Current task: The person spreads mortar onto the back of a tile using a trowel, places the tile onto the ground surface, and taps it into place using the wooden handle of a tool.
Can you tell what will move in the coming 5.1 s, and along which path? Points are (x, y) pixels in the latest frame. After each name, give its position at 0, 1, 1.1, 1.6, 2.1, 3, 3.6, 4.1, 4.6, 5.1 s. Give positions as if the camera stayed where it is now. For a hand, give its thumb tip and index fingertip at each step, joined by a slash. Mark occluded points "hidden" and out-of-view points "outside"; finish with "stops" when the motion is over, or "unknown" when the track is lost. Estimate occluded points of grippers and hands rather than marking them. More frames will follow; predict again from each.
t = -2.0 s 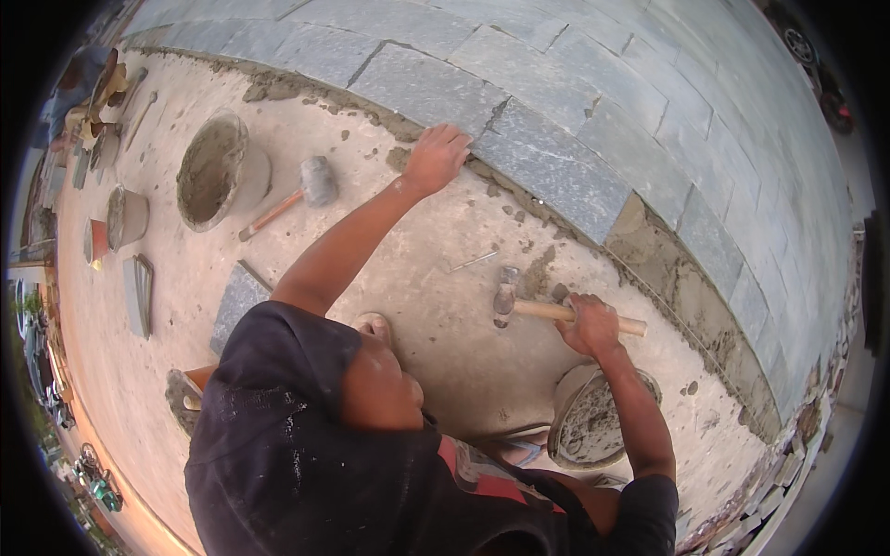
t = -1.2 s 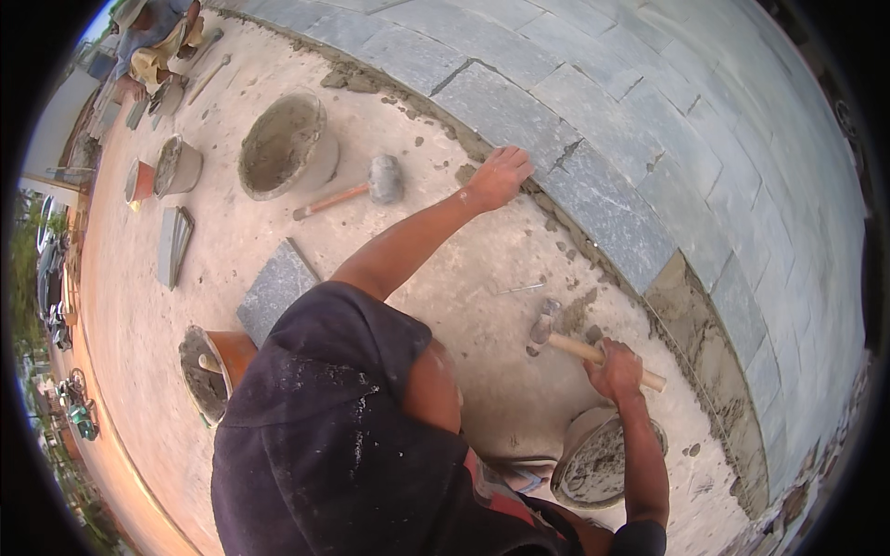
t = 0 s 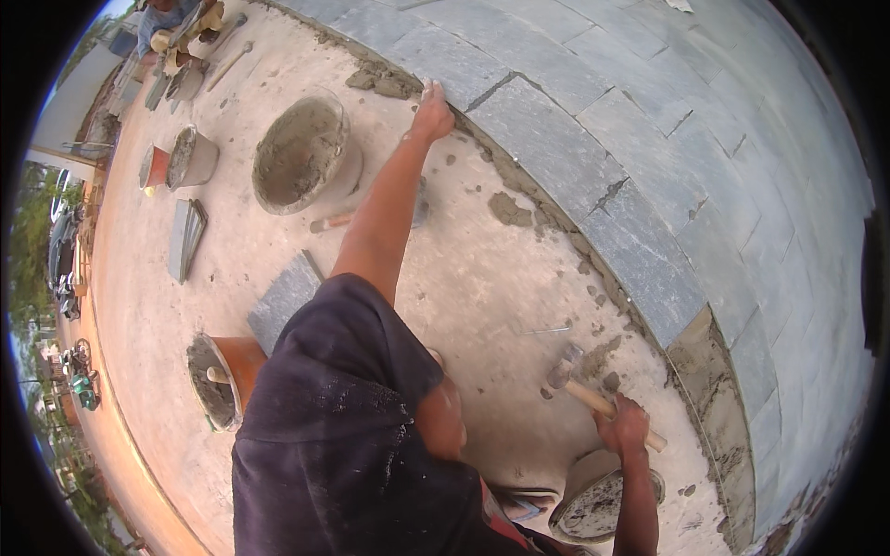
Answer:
left hand: (446, 108)/(436, 82) (442, 86)/(438, 94) (420, 83)/(419, 93) (427, 68)/(428, 74) (414, 84)/(417, 88) (429, 91)/(425, 103) (437, 94)/(431, 105) (439, 96)/(436, 104) (573, 217)/(574, 205) (616, 293)/(626, 282)

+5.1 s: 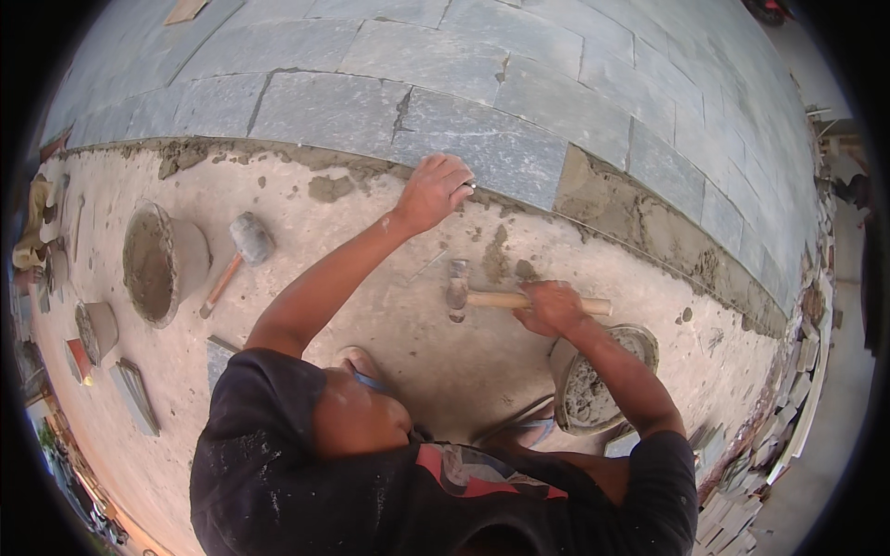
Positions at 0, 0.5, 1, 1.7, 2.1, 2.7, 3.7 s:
metal hammer with wooden handle: (506, 300) (516, 281) (549, 235) (513, 219) (532, 223) (508, 221) (521, 224)
right hand: (518, 312)/(525, 290) (533, 300)/(541, 282) (549, 271)/(556, 258) (515, 246)/(529, 241) (520, 247)/(535, 243) (506, 247)/(523, 243) (507, 247)/(526, 244)

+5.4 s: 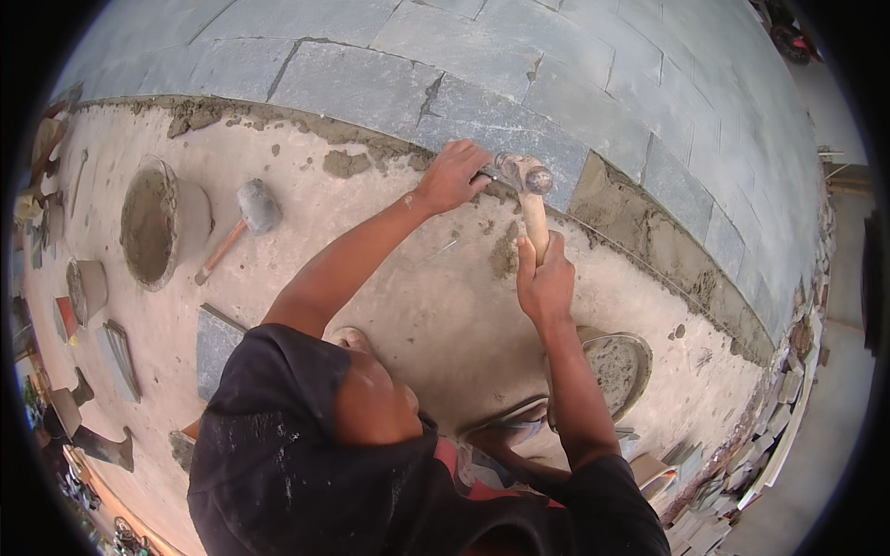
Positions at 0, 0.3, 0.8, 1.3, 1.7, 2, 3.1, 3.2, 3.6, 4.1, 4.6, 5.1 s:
metal hammer with wooden handle: (534, 217) (526, 221) (540, 222) (509, 310) (493, 320) (485, 321) (485, 321) (485, 321) (485, 321) (485, 321) (500, 330) (614, 151)
left hand: (485, 178)/(490, 160) (486, 175)/(493, 158) (486, 175)/(492, 160) (483, 184)/(486, 163) (480, 178)/(484, 155) (481, 180)/(490, 154) (483, 127)/(473, 90) (477, 118)/(467, 80) (478, 117)/(468, 79) (476, 110)/(463, 71) stops
right hand: (520, 238)/(540, 237) (519, 239)/(537, 241) (525, 240)/(534, 248) (498, 296)/(498, 314) (473, 339)/(489, 340) (479, 341)/(494, 330) (547, 316)/(555, 295) (546, 314)/(555, 292) (556, 304)/(565, 283) (498, 287)/(511, 258) (529, 284)/(540, 257) (649, 190)/(643, 196)

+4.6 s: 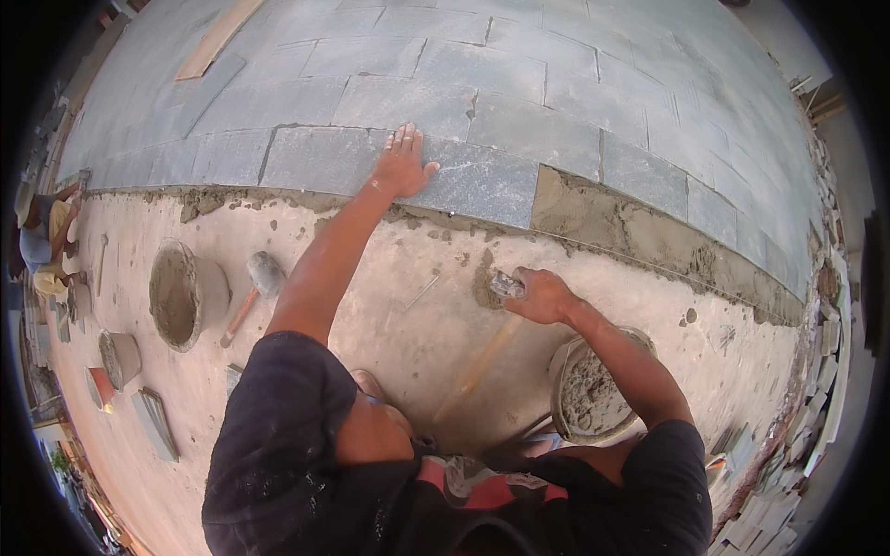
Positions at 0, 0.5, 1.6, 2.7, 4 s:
metal hammer with wooden handle: (489, 350) (550, 158) (571, 187) (484, 326) (484, 326)
right hand: (509, 303)/(519, 276) (599, 183)/(599, 191) (610, 197)/(610, 204) (563, 292)/(572, 280) (649, 455)/(652, 457)

